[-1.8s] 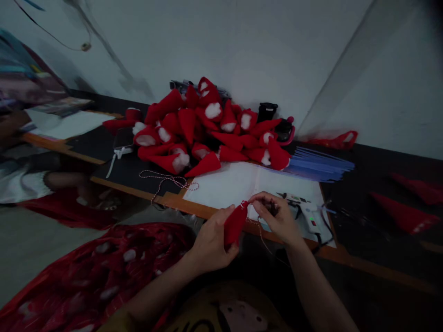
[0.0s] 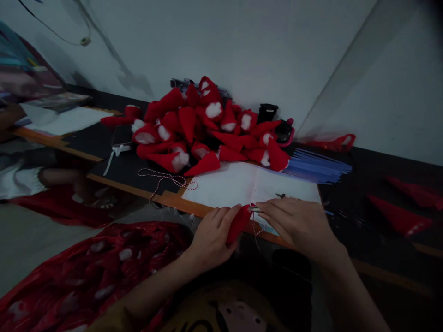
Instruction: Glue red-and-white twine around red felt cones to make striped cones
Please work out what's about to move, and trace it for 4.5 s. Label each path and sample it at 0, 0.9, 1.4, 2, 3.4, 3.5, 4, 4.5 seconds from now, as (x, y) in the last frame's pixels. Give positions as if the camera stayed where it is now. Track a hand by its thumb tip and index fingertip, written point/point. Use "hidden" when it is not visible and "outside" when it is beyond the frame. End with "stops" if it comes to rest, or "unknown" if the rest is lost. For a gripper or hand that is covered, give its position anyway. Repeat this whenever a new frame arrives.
red felt cone: (238, 225) (236, 227) (231, 243) (223, 238) (234, 227) (233, 228) (236, 238) (267, 228)
red-and-white twine: (254, 226) (252, 226) (251, 231) (243, 209) (243, 213) (243, 213) (238, 244) (250, 228)
thread snips: (258, 210) (258, 213) (268, 214) (267, 228) (243, 240) (243, 241) (295, 241) (312, 219)
left hand: (231, 236)/(240, 205) (232, 241)/(236, 209) (231, 244)/(230, 211) (218, 232)/(223, 201) (236, 234)/(233, 203) (233, 233)/(232, 202) (229, 229)/(237, 210) (244, 221)/(262, 227)
right hand: (266, 217)/(257, 207) (266, 220)/(256, 209) (256, 216)/(252, 203) (253, 222)/(246, 221) (247, 234)/(240, 221) (250, 235)/(242, 221) (270, 236)/(270, 235) (287, 221)/(287, 209)

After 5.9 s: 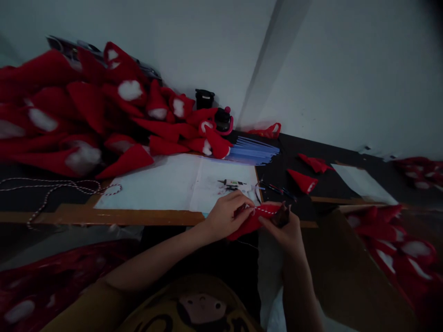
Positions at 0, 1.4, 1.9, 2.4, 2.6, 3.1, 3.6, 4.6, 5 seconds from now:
red felt cone: (254, 219) (248, 194) (253, 181) (241, 191) (232, 195) (228, 192) (230, 203) (237, 198) (230, 199)
red-and-white twine: (256, 211) (264, 218) (250, 234) (240, 223) (244, 213) (237, 220) (237, 209) (238, 198) (243, 199)
thread snips: (282, 215) (302, 200) (290, 198) (278, 207) (273, 209) (263, 207) (255, 212) (253, 209) (263, 203)
left hand: (251, 209)/(255, 209) (259, 236)/(259, 231) unknown
right hand: (259, 217)/(263, 206) (277, 197)/(284, 188) (271, 191)/(279, 187) (259, 199)/(268, 194) (253, 204)/(263, 196) (243, 203)/(252, 196) (240, 209)/(248, 196) (240, 204)/(250, 198) (246, 200)/(249, 194)

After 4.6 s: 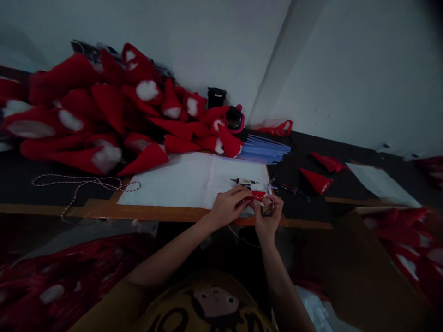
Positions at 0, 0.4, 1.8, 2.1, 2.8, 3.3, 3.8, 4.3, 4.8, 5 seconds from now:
red felt cone: (252, 196) (245, 198) (246, 213) (282, 207) (343, 243) (388, 302) (383, 255) (363, 273) (410, 327) (435, 278)
red-and-white twine: (253, 196) (258, 198) (255, 201) (309, 206) (351, 230) (374, 269) (360, 294) (359, 235) (373, 268) (347, 263)
thread snips: (269, 208) (279, 202) (282, 208) (335, 217) (391, 277) outside (426, 296) (435, 322) outside outside
left hand: (249, 201)/(254, 196) (248, 209)/(244, 197) (245, 190)/(244, 194) (274, 215)/(276, 221) (356, 208)/(345, 213) (318, 240)/(315, 247) (331, 330)/outside (371, 193)/(356, 198) (323, 224)/(316, 227) (321, 265)/(313, 270)
right hand: (256, 202)/(265, 197) (261, 199)/(264, 193) (261, 212)/(265, 200) (307, 213)/(314, 201) (360, 257)/(375, 252) outside (407, 271)/(422, 276) (385, 293)/(407, 292) outside outside

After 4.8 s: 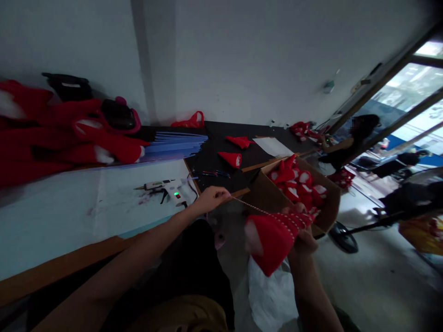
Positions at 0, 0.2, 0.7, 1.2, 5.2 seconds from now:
red felt cone: (276, 237) (284, 198) (284, 192) (291, 189) hidden
red-and-white twine: (260, 210) (251, 216) (252, 235) (253, 203) (187, 318)
thread snips: (309, 222) (299, 218) (308, 206) (317, 210) (289, 292)
left hand: (231, 195)/(231, 199) (239, 227)/(239, 234) (213, 294)/(228, 286) (223, 218)/(230, 218) unknown
right hand: (299, 231)/(297, 215) (305, 210)/(307, 215) (295, 197)/(302, 205) (302, 200)/(312, 199) (286, 286)/(287, 292)

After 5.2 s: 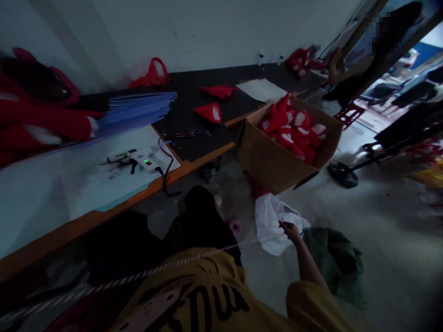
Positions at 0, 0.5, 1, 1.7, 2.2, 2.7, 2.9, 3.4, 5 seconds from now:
red felt cone: hidden hidden (70, 202) (103, 188) (109, 181) (97, 187) (88, 189) (83, 182) (56, 177)
red-and-white twine: (201, 255) (172, 242) (72, 193) (103, 188) (112, 175) (99, 184) (90, 183) (84, 178) (64, 168)
thread snips: (283, 225) (261, 206) (174, 131) (105, 135) (149, 112) (104, 136) (93, 127) (100, 130) (92, 136)

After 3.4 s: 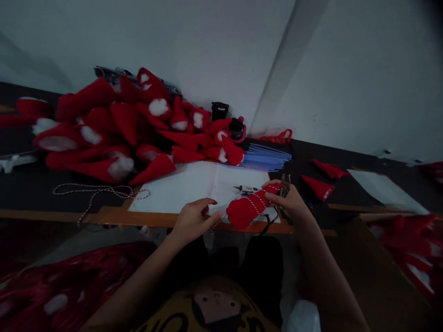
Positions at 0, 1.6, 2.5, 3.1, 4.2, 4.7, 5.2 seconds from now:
red felt cone: (251, 207) (246, 198) (272, 201) (289, 196) (260, 197) (247, 190) (235, 192)
red-and-white twine: (252, 205) (253, 196) (262, 187) (294, 198) (252, 195) (243, 191) (233, 194)
thread snips: (284, 187) (282, 190) (316, 210) (320, 207) (296, 204) (283, 192) (263, 186)
right hand: (266, 195)/(265, 188) (269, 190)/(267, 184) (292, 207)/(295, 199) (313, 204)/(312, 201) (280, 199)/(281, 195) (280, 184)/(272, 182) (247, 185)/(249, 177)

